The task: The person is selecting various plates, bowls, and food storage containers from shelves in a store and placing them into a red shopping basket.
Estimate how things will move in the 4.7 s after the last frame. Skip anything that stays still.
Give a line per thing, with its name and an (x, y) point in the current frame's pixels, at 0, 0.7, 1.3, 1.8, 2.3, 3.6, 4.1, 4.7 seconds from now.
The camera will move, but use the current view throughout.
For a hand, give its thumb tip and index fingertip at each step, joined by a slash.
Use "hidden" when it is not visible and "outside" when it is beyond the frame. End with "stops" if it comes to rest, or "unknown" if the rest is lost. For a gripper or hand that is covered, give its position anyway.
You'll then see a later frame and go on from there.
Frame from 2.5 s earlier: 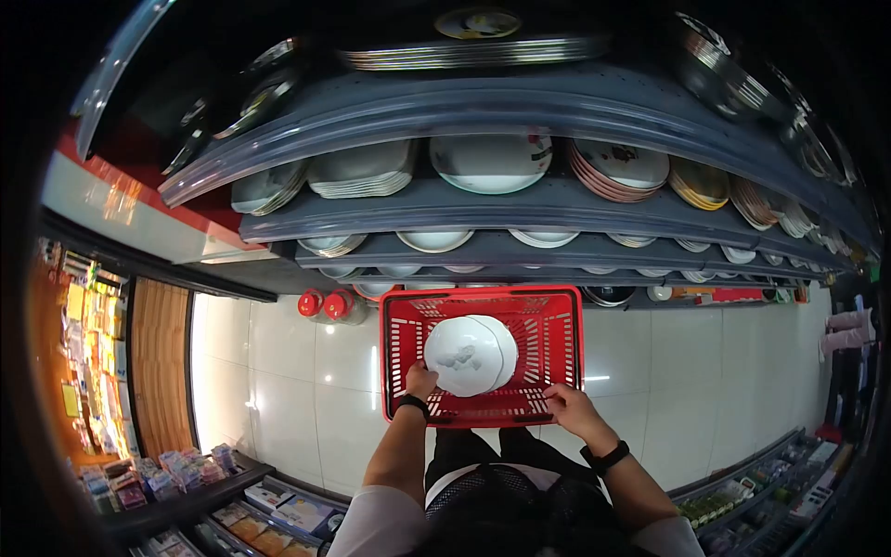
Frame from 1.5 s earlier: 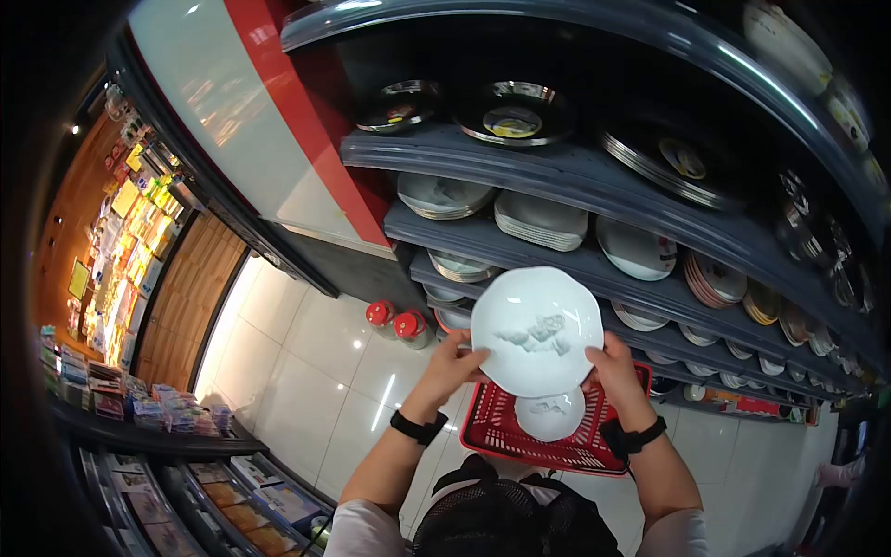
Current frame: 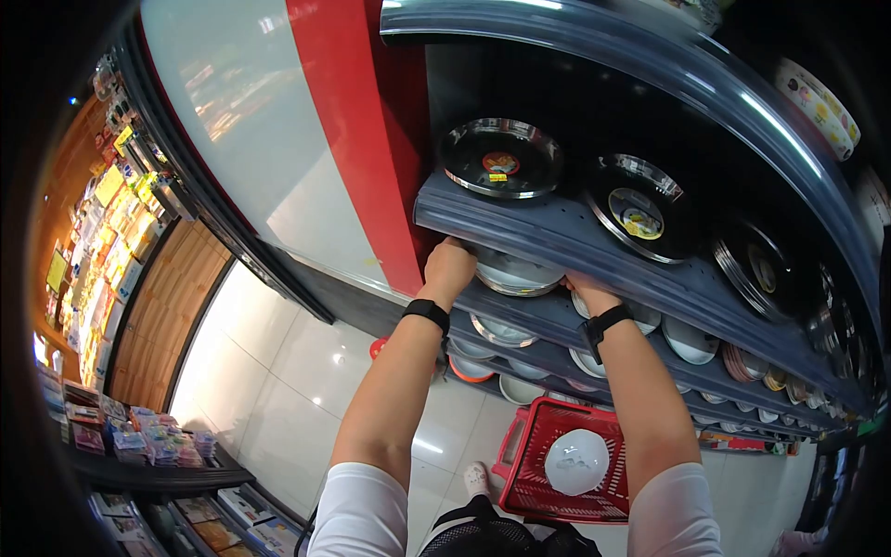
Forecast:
white scalloped plate with grey motif: (576, 461) (576, 461) (576, 461) (556, 458) (570, 459) (641, 446) (569, 404) (516, 281)
left hand: (468, 250)/(460, 245) (471, 247)/(459, 237) (563, 455)/(552, 461) (533, 463)/(524, 462) (541, 463)/(534, 461) (606, 458)/(599, 451) (513, 430)/(511, 395) (471, 241)/(475, 239)
right hand: (556, 240)/(553, 254) (564, 253)/(559, 269) (630, 470)/(623, 466) (665, 513)/(660, 509) (663, 516)/(659, 512) (666, 487)/(668, 470) (616, 442)/(610, 427) (565, 269)/(557, 268)

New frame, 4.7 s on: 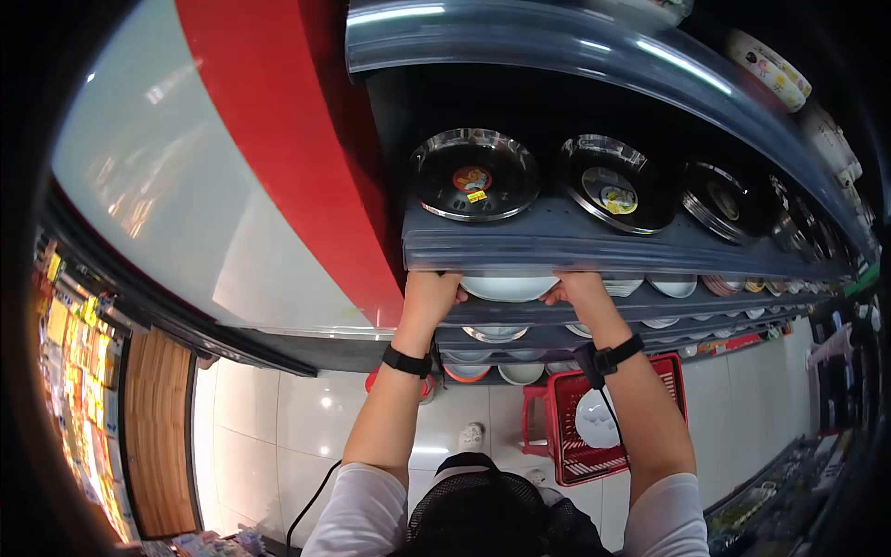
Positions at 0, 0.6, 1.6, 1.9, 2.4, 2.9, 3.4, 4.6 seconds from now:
white scalloped plate with grey motif: (596, 419) (596, 419) (596, 419) (596, 419) (596, 419) (581, 414) (623, 414) (521, 288)
left hand: (457, 263)/(458, 259) (456, 252)/(452, 239) (461, 294)/(448, 280) (567, 399)/(562, 391) (573, 430)/(571, 424) (560, 421)/(551, 418) (603, 427)/(598, 419) (464, 260)/(468, 264)
right hand: (553, 259)/(543, 260) (541, 253)/(542, 245) (575, 311)/(576, 296) (662, 397)/(658, 391) (665, 476)/(662, 472) (667, 472)/(664, 468) (653, 439)/(657, 431) (573, 262)/(566, 269)

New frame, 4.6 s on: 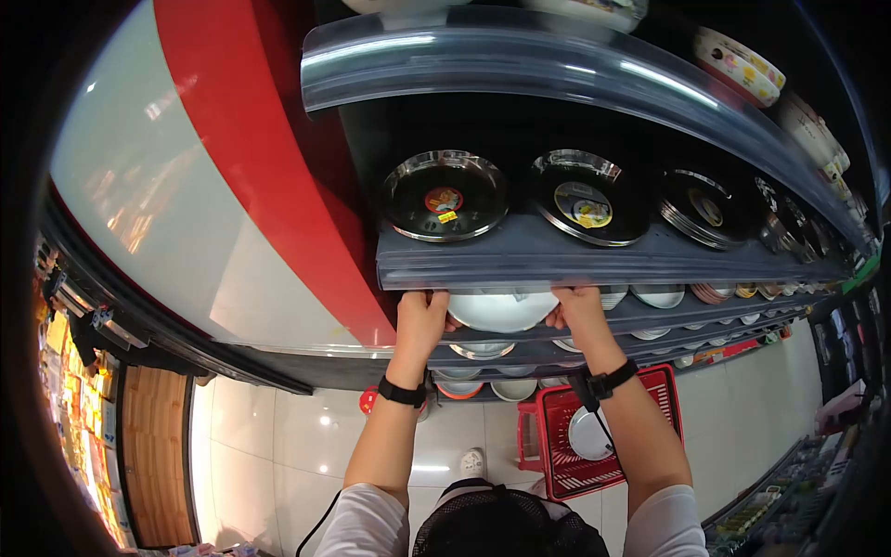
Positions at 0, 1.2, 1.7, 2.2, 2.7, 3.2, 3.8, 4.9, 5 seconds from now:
white floral plate with teal rim: (589, 434) (589, 434) (589, 434) (589, 434) (587, 430) (597, 429) (649, 423) (664, 291) (659, 291)
left hand: (442, 280)/(447, 284) (440, 292)/(431, 284) (578, 426)/(568, 421) (571, 446)/(567, 446) (569, 444)/(564, 443) (581, 437)/(577, 436) (634, 450)/(631, 442) (652, 302)/(646, 302) (648, 299)/(641, 300)
right hand: (552, 278)/(545, 285) (537, 297)/(535, 292) (644, 427)/(639, 424) (698, 475)/(695, 473) (684, 474)/(681, 473) (679, 469)/(674, 468) (674, 427)/(665, 424) (690, 286)/(683, 281) (685, 287)/(680, 275)

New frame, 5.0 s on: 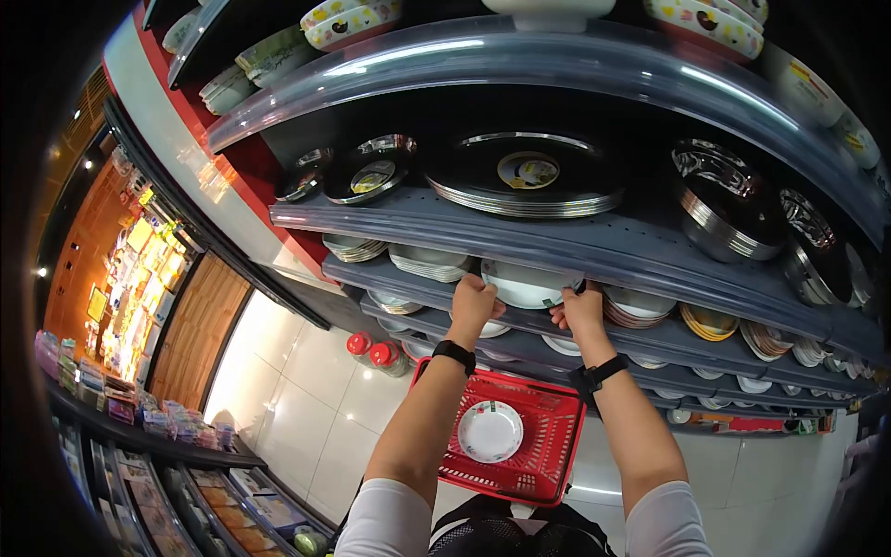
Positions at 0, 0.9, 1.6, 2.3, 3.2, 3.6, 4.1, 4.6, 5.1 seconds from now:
white floral plate with teal rim: (490, 432) (490, 432) (494, 432) (479, 427) (503, 370) (529, 295) (524, 283) (531, 285) (527, 276)
left hand: (491, 283)/(484, 282) (481, 350)/(476, 359) (468, 431)/(460, 433) (457, 428)/(459, 428) (458, 391)/(457, 380) (489, 289)/(488, 283) (493, 273)/(484, 269) (496, 271)/(482, 265) (475, 413)/(464, 416)
right hand: (562, 285)/(575, 273) (561, 288)/(575, 277) (549, 454)/(544, 451) (542, 460)/(536, 455) (545, 387)/(541, 383) (570, 295)/(566, 292) (565, 275)/(566, 279) (563, 281)/(567, 278) (542, 439)/(539, 432)

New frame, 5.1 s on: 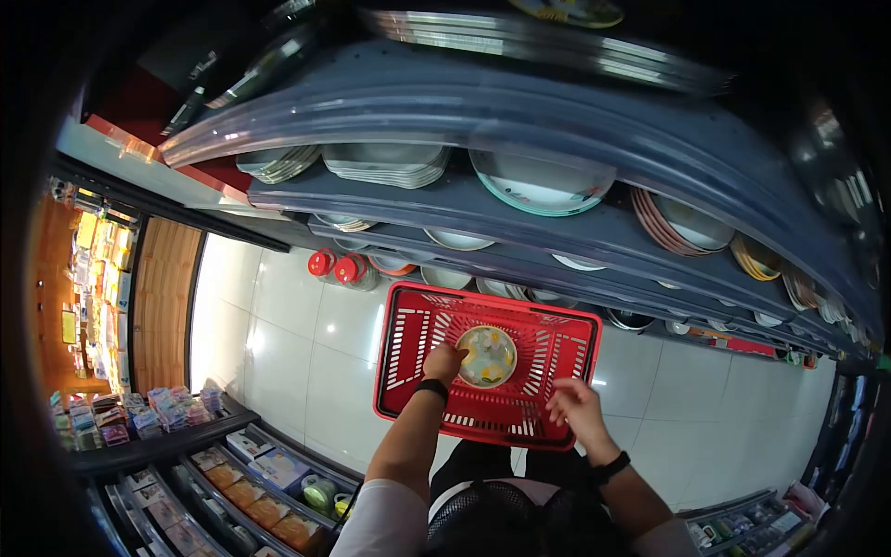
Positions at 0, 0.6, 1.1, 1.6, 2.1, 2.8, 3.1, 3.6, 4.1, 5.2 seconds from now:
green plate with yellow flowers: (484, 356) (483, 354) (478, 370) (658, 367) (782, 286) (765, 268) (761, 269) (759, 252) stops
green plate with yellow flowers: hidden hidden hidden hidden (514, 362) (514, 362) (514, 362) (514, 362) (485, 356) (476, 364)
left hand: (466, 346)/(453, 349) (455, 346)/(449, 348) (448, 375)/(445, 372) (613, 391)/(608, 379) (775, 266)/(764, 265) (760, 253)/(753, 263) (763, 253)/(758, 263) (658, 330)/(645, 341) (460, 355)/(444, 354) (454, 362)/(446, 366)
right hand: (558, 388)/(553, 378) (551, 401)/(546, 396) (536, 413)/(542, 398) (691, 361)/(686, 347) (800, 285)/(795, 276) (792, 256)/(785, 259) (783, 261)/(779, 262) (768, 314)/(772, 291) (583, 422)/(581, 413) (576, 421)/(575, 411)

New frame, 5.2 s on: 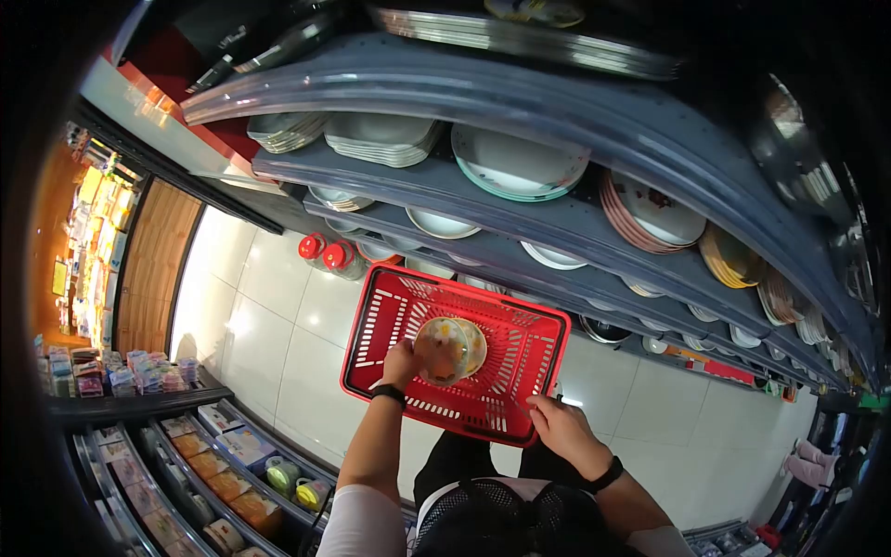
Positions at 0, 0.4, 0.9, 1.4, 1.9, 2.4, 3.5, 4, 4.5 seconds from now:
green plate with yellow flowers: (444, 351) (512, 380) (736, 314) (753, 283) (741, 278) (738, 258) stops
green plate with yellow flowers: (475, 347) (475, 347) (475, 347) (475, 347) (475, 347) (475, 347) (457, 345) (450, 349) (542, 370)
left hand: (421, 345)/(414, 349) (473, 407)/(473, 391) (725, 345)/(711, 342) (742, 256)/(736, 265) (737, 250)/(733, 260) (702, 291)/(694, 304) (434, 344)/(422, 343) (425, 346)/(417, 341) (497, 393)/(494, 368)
right hand: (532, 409)/(532, 399) (560, 398)/(557, 379) (750, 336)/(745, 326) (778, 273)/(772, 276) (759, 266)/(757, 264) (763, 273)/(760, 276) (555, 402)/(554, 394) (552, 397)/(551, 390) (580, 379)/(578, 362)

